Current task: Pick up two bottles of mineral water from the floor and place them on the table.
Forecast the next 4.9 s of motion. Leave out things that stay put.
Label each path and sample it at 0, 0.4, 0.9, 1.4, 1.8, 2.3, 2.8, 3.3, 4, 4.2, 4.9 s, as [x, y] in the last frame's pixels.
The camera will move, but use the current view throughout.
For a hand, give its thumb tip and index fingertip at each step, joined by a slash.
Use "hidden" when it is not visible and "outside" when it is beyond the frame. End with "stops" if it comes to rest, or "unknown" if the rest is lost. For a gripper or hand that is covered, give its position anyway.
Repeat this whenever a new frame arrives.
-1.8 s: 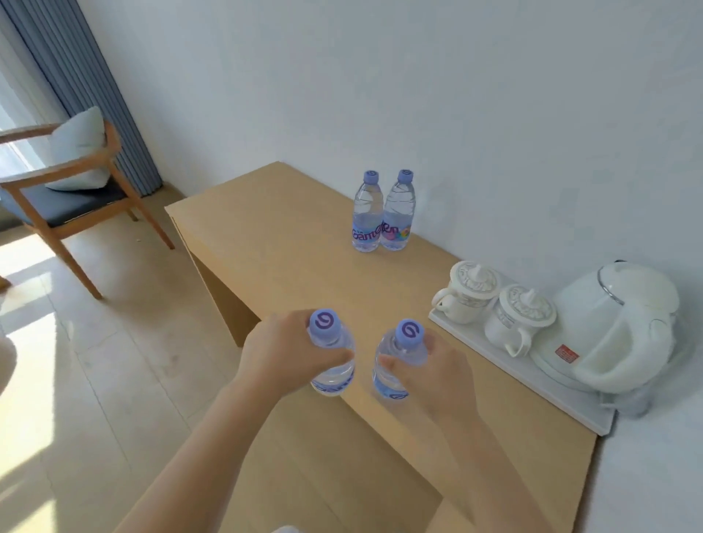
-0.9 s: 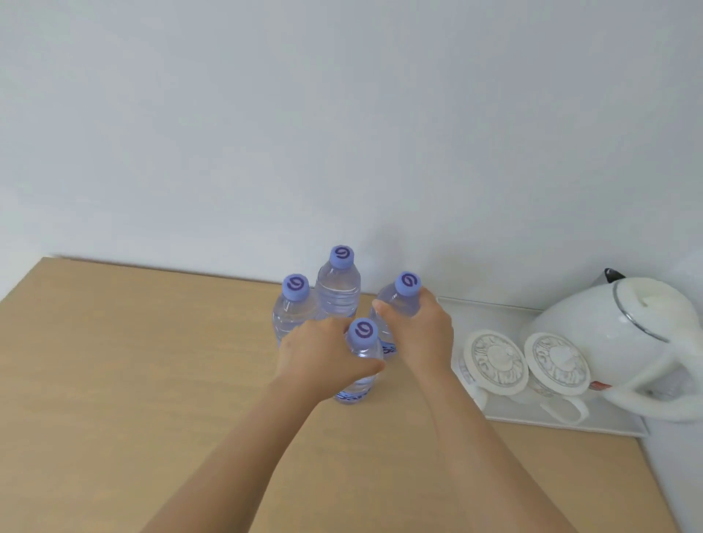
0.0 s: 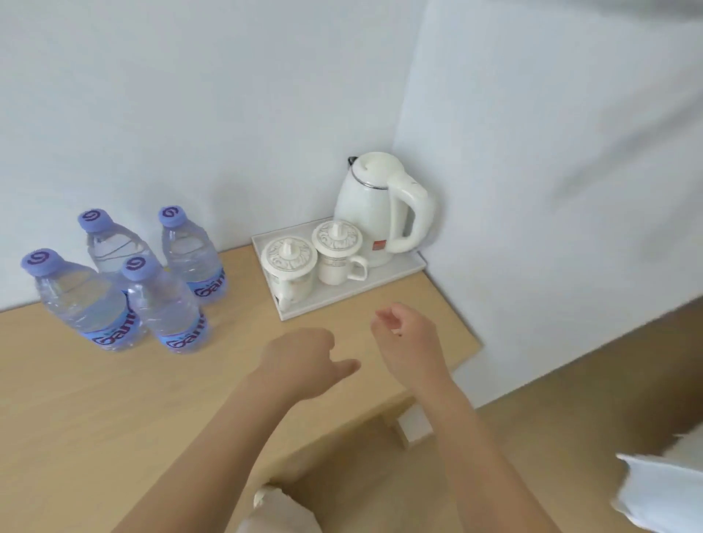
left hand: [359, 356]/[330, 340] [627, 450]/[583, 415] outside outside outside outside outside outside outside outside outside
right hand: [372, 316]/[370, 309] [686, 465]/[661, 446] outside outside outside outside outside outside outside outside outside

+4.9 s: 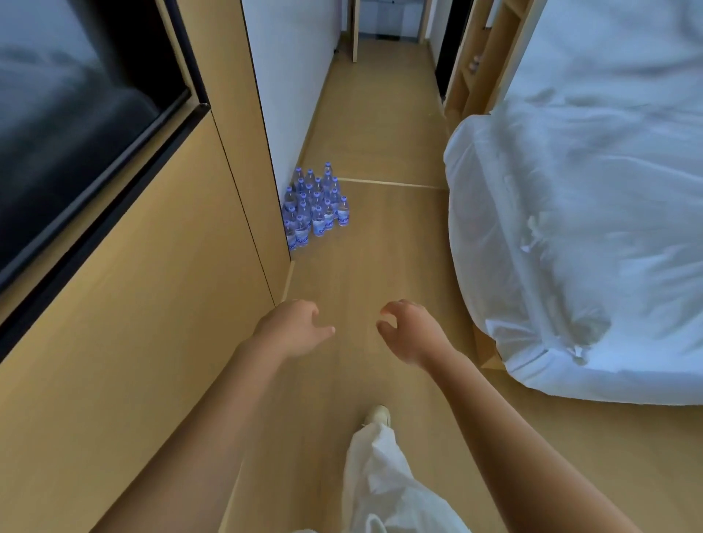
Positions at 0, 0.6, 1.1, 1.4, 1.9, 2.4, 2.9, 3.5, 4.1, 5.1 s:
clear water bottle with blue cap: hidden [328, 215] [328, 215] [328, 215] [328, 215] [328, 215] [332, 211] [333, 154] [319, 118] [355, 300]
clear water bottle with blue cap: [343, 212] [343, 212] [343, 212] [343, 212] [343, 212] [343, 212] [345, 210] [347, 157] [327, 114] [309, 277]
left hand: [332, 322]/[314, 311] [359, 186]/[345, 187] [344, 131]/[335, 137] [343, 120]/[335, 120] [341, 145]/[333, 146] [327, 208]/[323, 206] [334, 209]/[328, 206] [340, 150]/[333, 150] [329, 107]/[306, 113] [344, 276]/[352, 310]
right hand: [379, 318]/[380, 308] [392, 190]/[390, 191] [367, 144]/[367, 148] [365, 129]/[365, 134] [361, 146]/[362, 152] [347, 206]/[351, 200] [344, 212]/[345, 207] [347, 157]/[345, 154] [330, 115]/[320, 113] [327, 272]/[298, 284]

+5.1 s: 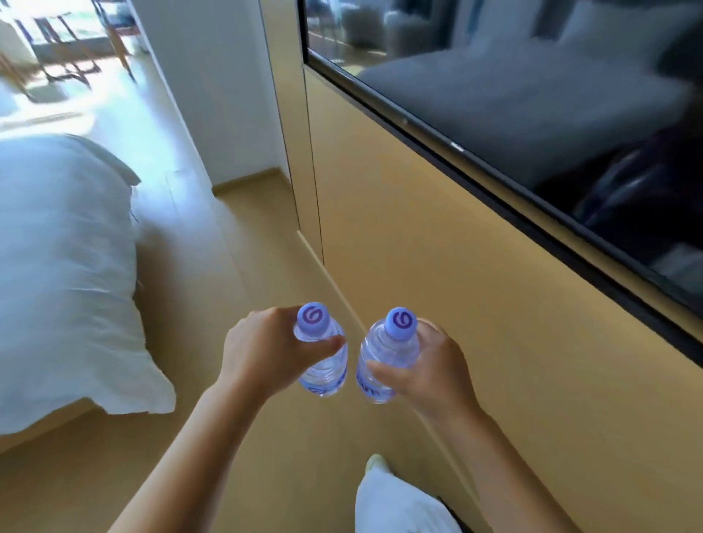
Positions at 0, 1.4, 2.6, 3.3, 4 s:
clear water bottle with blue cap: [321, 352] [123, 128] [78, 38] [74, 10] outside
clear water bottle with blue cap: [387, 356] [165, 129] [109, 43] [101, 19] [89, 8]
left hand: [336, 337]/[314, 334] [127, 110]/[126, 120] [85, 30]/[77, 32] outside/[72, 9] outside
right hand: [370, 363]/[389, 341] [154, 130]/[166, 123] [101, 43]/[109, 39] [92, 17]/[101, 15] [82, 7]/[90, 5]

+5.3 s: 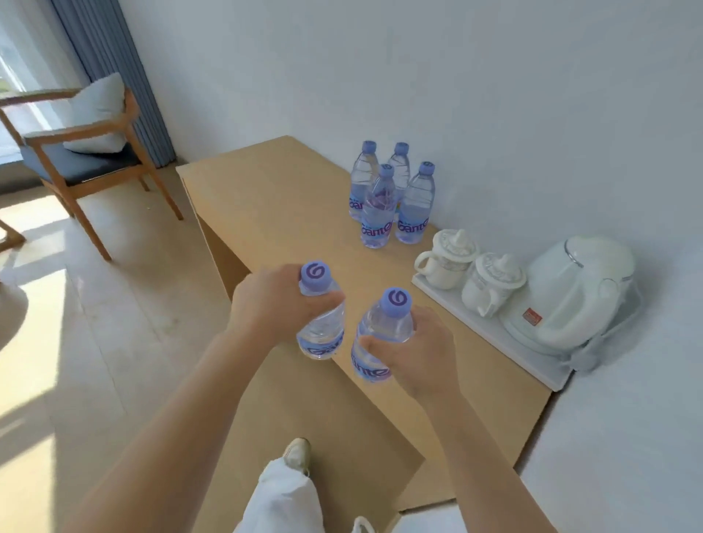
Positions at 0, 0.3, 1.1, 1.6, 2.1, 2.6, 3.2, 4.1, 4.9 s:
clear water bottle with blue cap: [320, 313] [336, 238] [366, 208] [365, 214] hidden hidden hidden hidden hidden
clear water bottle with blue cap: [382, 336] [384, 274] [408, 216] [404, 211] hidden hidden hidden hidden hidden
left hand: [335, 289]/[305, 302] [353, 228]/[334, 233] [388, 205]/[360, 201] [395, 294]/[369, 280] outside unknown
right hand: [365, 337]/[377, 325] [371, 270]/[388, 267] [396, 209]/[417, 212] [400, 282]/[408, 280] outside unknown

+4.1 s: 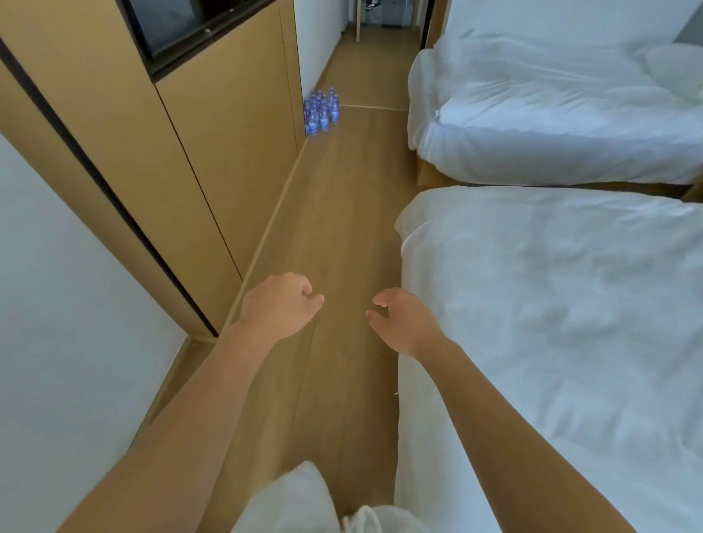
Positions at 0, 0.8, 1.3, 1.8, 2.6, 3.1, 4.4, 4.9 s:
left hand: [320, 289]/[309, 287] [347, 133]/[340, 139] [365, 85]/[357, 89] [358, 54]/[351, 58] [347, 29]/[341, 31] [350, 24]/[344, 26] [319, 103]/[310, 106] [318, 122]/[312, 125]
right hand: [372, 309]/[378, 308] [375, 146]/[376, 147] [383, 97]/[383, 100] [374, 65]/[374, 66] [361, 35]/[361, 37] [364, 27]/[363, 30] [330, 99]/[331, 101] [322, 120]/[321, 117]

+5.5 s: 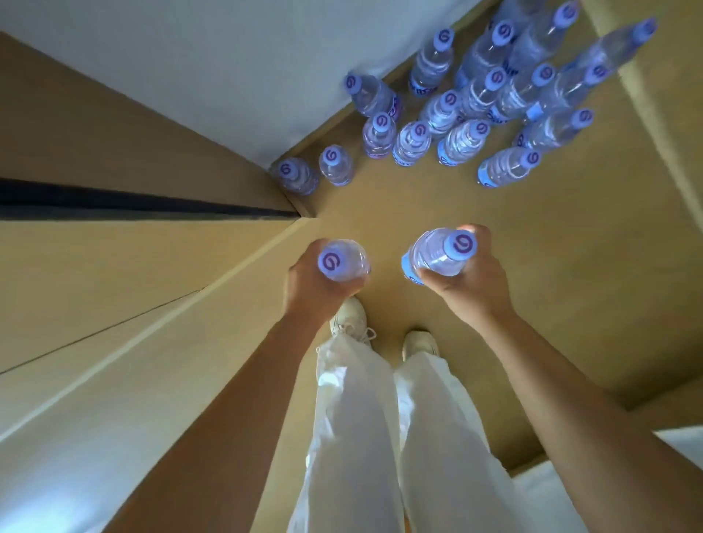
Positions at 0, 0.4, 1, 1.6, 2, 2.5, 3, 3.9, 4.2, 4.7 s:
clear water bottle with blue cap: [344, 262] outside hidden hidden hidden hidden outside outside outside outside
clear water bottle with blue cap: [437, 254] outside hidden hidden hidden hidden outside outside outside outside
left hand: [370, 280]/[346, 254] outside unknown
right hand: [418, 269]/[450, 239] outside/[388, 509] unknown

